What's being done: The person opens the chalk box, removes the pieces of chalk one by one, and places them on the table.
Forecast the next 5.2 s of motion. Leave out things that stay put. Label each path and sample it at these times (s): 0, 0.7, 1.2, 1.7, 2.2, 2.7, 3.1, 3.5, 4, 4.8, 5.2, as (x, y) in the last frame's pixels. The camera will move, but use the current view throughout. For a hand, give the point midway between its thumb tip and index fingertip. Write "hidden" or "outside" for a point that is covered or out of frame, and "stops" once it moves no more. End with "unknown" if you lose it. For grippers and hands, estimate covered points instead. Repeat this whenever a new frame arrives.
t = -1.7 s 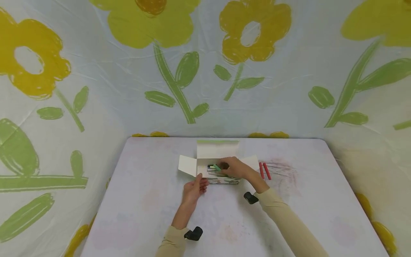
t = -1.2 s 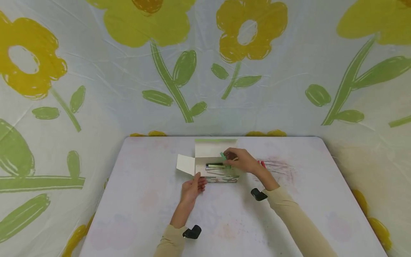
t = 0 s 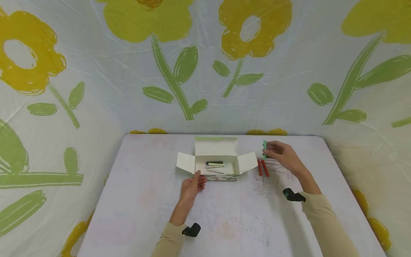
green chalk stick: (265, 149) (272, 160) (272, 167) stops
right hand: (272, 148) (278, 159) (278, 165) (277, 164) (275, 155) (267, 146) (250, 149) (238, 155) (227, 165) (222, 170) (222, 173)

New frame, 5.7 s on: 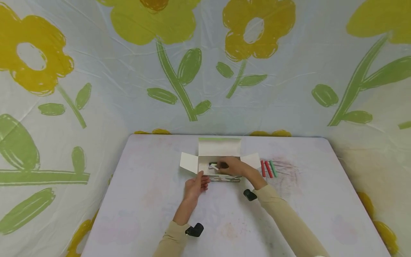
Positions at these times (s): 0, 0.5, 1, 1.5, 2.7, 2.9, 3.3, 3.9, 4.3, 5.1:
white chalk stick: (215, 167) (221, 161) (236, 154) (252, 147) (280, 163) (281, 165) (279, 168) stops
right hand: (224, 171) (229, 165) (242, 157) (260, 149) (288, 164) (288, 166) (287, 168) (287, 160) (281, 152) (248, 150)

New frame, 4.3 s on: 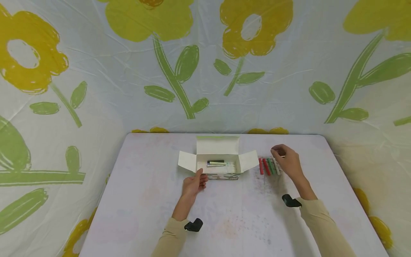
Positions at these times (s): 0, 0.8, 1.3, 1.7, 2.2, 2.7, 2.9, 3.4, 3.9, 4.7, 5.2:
blue chalk stick: hidden hidden hidden hidden hidden (216, 167) (219, 165) (229, 159) (243, 152) (270, 152) (280, 160)
right hand: (279, 150) (247, 148) (230, 161) (222, 169) (223, 173) (223, 169) (225, 167) (234, 157) (248, 148) (277, 148) (287, 155)

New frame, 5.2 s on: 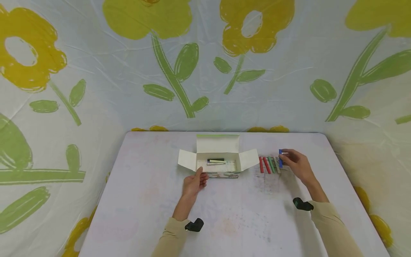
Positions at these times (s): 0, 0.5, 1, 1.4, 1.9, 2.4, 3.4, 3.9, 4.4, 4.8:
right hand: (288, 154) (290, 159) (289, 160) (288, 154) (280, 145) (261, 140) (224, 164) (221, 170) stops

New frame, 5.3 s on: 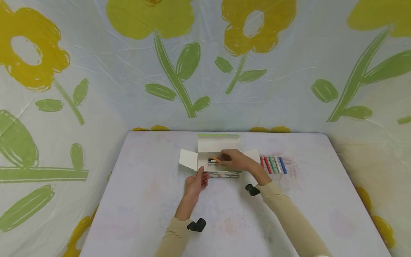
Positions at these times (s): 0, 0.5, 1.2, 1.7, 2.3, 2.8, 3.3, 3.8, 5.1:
orange chalk stick: (217, 160) (227, 154) (247, 151) (263, 156) (268, 175) (264, 181) stops
right hand: (226, 163) (234, 158) (255, 156) (270, 161) (275, 177) (272, 184) (272, 181) (274, 164) (236, 158)

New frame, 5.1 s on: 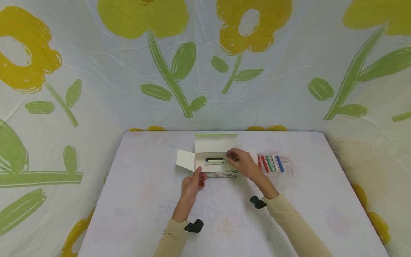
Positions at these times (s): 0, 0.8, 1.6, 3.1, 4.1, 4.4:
pale yellow chalk stick: (215, 161) (215, 161) (214, 163) (246, 150) (272, 164) (273, 173)
right hand: (233, 158) (225, 162) (224, 168) (254, 154) (280, 168) (281, 176)

